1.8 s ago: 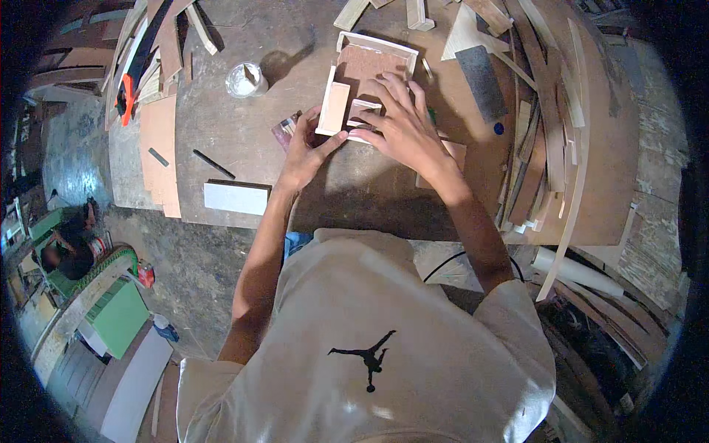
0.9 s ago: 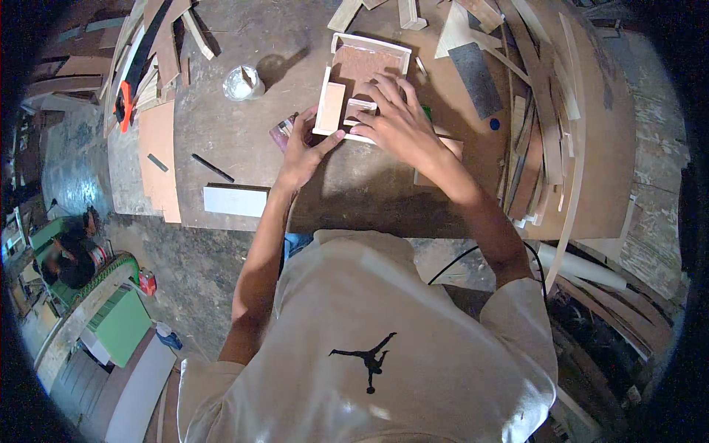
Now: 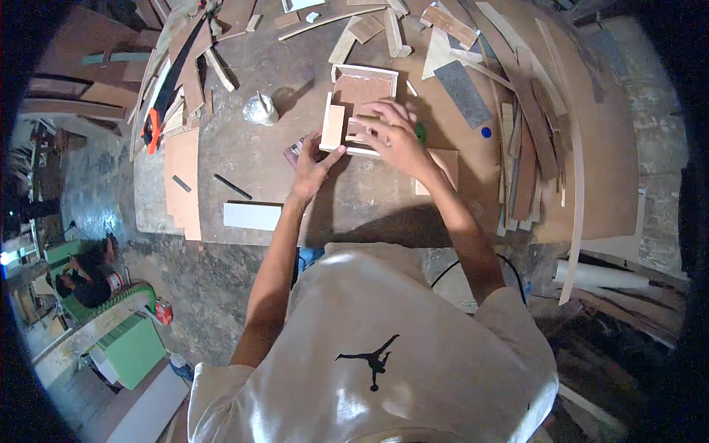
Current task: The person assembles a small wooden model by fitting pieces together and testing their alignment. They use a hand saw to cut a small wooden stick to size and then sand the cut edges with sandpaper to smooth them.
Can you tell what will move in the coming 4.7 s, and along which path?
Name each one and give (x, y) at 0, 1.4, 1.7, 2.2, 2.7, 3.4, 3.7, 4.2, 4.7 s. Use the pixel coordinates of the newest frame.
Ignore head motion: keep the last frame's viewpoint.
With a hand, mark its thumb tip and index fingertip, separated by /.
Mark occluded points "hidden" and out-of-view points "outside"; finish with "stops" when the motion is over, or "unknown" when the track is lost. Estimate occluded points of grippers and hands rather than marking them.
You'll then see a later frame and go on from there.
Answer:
left hand: (342, 149)/(322, 129) (261, 292)/(247, 267) (225, 313)/(228, 292) (241, 339)/(235, 310) (246, 341)/(244, 320) (196, 333)/(205, 327) (81, 411)/(82, 414) unknown
right hand: (363, 135)/(363, 122) (255, 330)/(247, 318) (246, 322)/(251, 326) (246, 335)/(244, 318) (256, 327)/(255, 317) (242, 346)/(245, 342) (238, 329)/(242, 325) (238, 348)/(237, 339) (238, 338)/(231, 327)

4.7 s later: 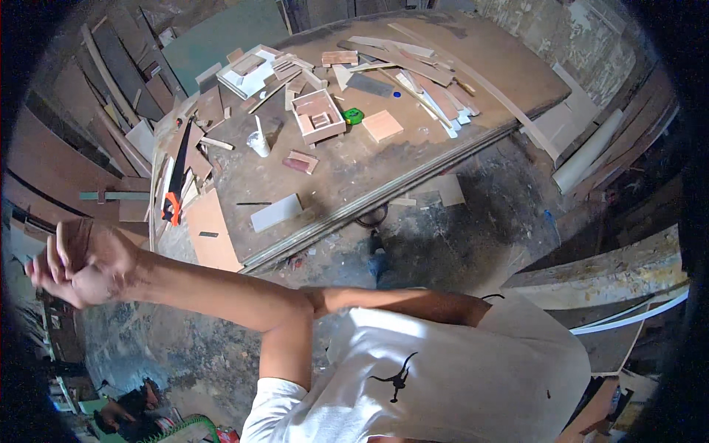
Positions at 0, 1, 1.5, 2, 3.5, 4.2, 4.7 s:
small wooden stick: (338, 97) (338, 97) (343, 104) (330, 83) (309, 123) (290, 138) (299, 148)
left hand: (35, 276)/(36, 275) (250, 237)/(258, 238) (270, 216)/(276, 216) (304, 114)/(301, 117) (311, 136)/(302, 131) (291, 151)/(283, 148) (299, 160)/(289, 155)
right hand: (298, 323)/(287, 316) (361, 136)/(360, 138) (347, 104)/(349, 103) (342, 87)/(337, 87) (319, 129)/(315, 119) (303, 141)/(298, 138) (311, 147)/(308, 149)

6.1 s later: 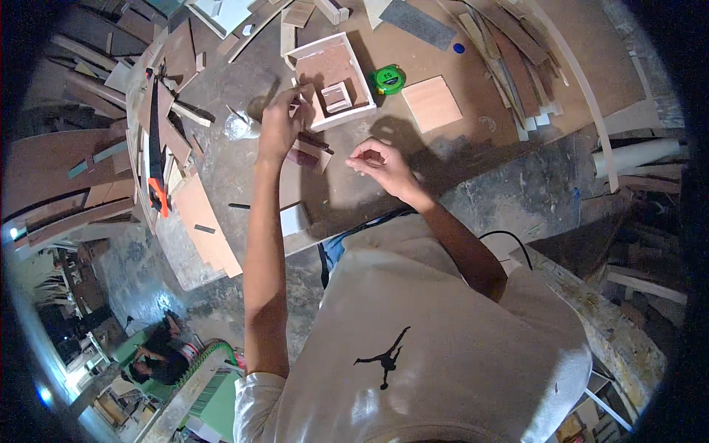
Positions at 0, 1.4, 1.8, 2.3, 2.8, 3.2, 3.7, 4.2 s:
small wooden stick: (297, 103) (303, 105) (264, 121) (254, 197) (276, 203) (285, 196) (280, 192) (274, 193)
left hand: (303, 107)/(304, 89) (307, 110)/(306, 91) (276, 124)/(257, 109) (268, 193)/(246, 185) (290, 198)/(267, 190) (298, 196)/(272, 180) (296, 198)/(265, 174) (280, 200)/(260, 176)
right hand: (352, 161)/(352, 156) (342, 156)/(339, 151) (349, 150)/(348, 150) (330, 183)/(330, 181) (334, 188)/(331, 186) (335, 180)/(330, 179) (338, 183)/(331, 179) (330, 181)/(324, 181)

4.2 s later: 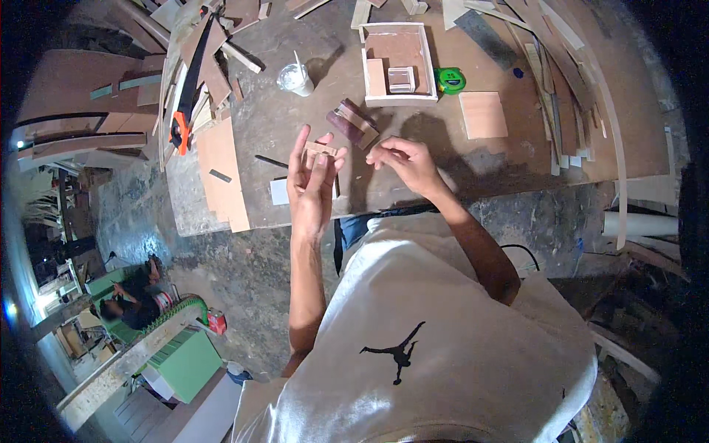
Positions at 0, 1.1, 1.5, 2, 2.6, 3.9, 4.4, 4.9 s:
small wooden stick: (321, 150) (306, 198) (283, 208) (237, 191) (264, 170) (212, 176) (199, 179) (192, 185)
sandpaper-wrapped wooden block: (353, 123) (353, 123) (353, 123) (353, 123) (353, 123) (232, 171) (209, 174) (195, 179)
white rectangular block: (284, 192) (284, 192) (284, 192) (237, 185) (136, 216) stops
left hand: (327, 158)/(309, 130) (307, 199)/(299, 190) (278, 215)/(276, 208) (240, 194)/(231, 183) (257, 178)/(262, 169) (210, 186)/(206, 171) (196, 187)/(190, 174) (189, 189)/(183, 177)
right hand: (376, 156)/(369, 155) (343, 180)/(343, 177) (316, 201)/(313, 195) (303, 180)/(290, 170) (298, 168)/(305, 161) (232, 202)/(243, 152) (216, 202)/(215, 149) (204, 203)/(199, 150)

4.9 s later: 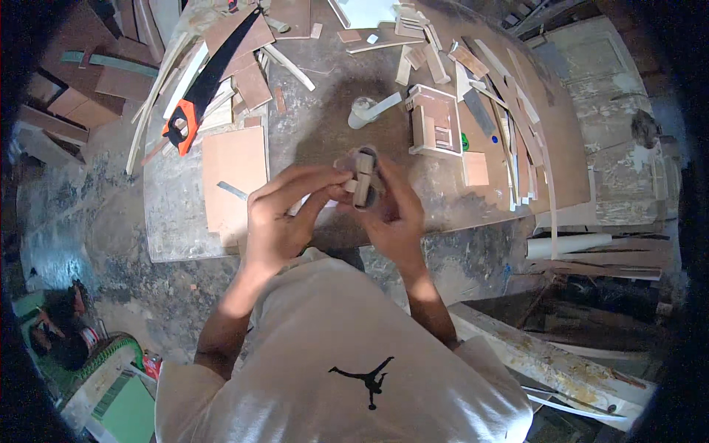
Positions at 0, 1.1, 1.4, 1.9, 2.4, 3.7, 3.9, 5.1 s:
small wooden stick: (350, 185) (334, 171) (334, 168) (333, 168) (331, 172) (338, 190) (339, 194) (313, 180)
sandpaper-wrapped wooden block: (363, 179) (355, 168) (350, 167) (347, 169) (347, 171) (352, 187) (357, 193) (360, 175)
left hand: (331, 189)/(339, 172) (325, 180)/(329, 162) (321, 179)/(328, 161) (321, 181)/(326, 164) (316, 184)/(325, 166) (318, 194)/(333, 179) (317, 197)/(330, 183) (305, 188)/(305, 165)
right hand: (344, 210)/(376, 151) (341, 199)/(370, 151) (335, 196)/(363, 149) (330, 201)/(359, 149) (333, 203)/(364, 150) (338, 220)/(372, 161) (343, 222)/(373, 163) (345, 204)/(373, 157)

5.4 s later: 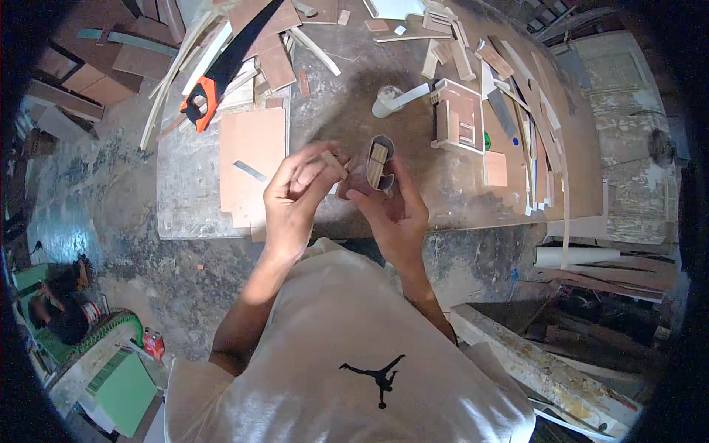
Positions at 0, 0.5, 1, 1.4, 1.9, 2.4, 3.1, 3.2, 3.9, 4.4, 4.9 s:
small wooden stick: (333, 165) (321, 180) (313, 183) (308, 185) (288, 194) (237, 163) (182, 130) (180, 137) (249, 199) (299, 240) (360, 238)
sandpaper-wrapped wooden block: (374, 168) (341, 179) (323, 201) (389, 185) (423, 178) stops
hand saw with orange handle: (226, 63) (226, 63) (226, 63) (226, 63) (226, 63) (226, 63) (225, 62) (224, 69) (251, 212) (341, 325) (381, 328)
small metal cutter blade: (250, 171) (250, 171) (250, 171) (250, 171) (250, 171) (244, 162) (273, 134) stops
left hand: (328, 173)/(323, 140) (306, 188)/(315, 175) (291, 202)/(300, 192) (303, 192)/(306, 177) (285, 199)/(287, 191) (210, 181)/(217, 185) (198, 118)/(196, 119) (196, 127)/(192, 129) (220, 289)/(228, 291) (299, 246)/(298, 232) (349, 238)/(363, 239)
right hand: (354, 196)/(388, 151) (333, 208)/(353, 154) (319, 232)/(334, 173) (383, 193)/(402, 171) (322, 189)/(327, 189) (256, 174)/(249, 164) (253, 186)/(254, 177) (228, 166)/(235, 150) (249, 272)/(263, 251) (319, 367)/(335, 361) (349, 360)/(366, 356)

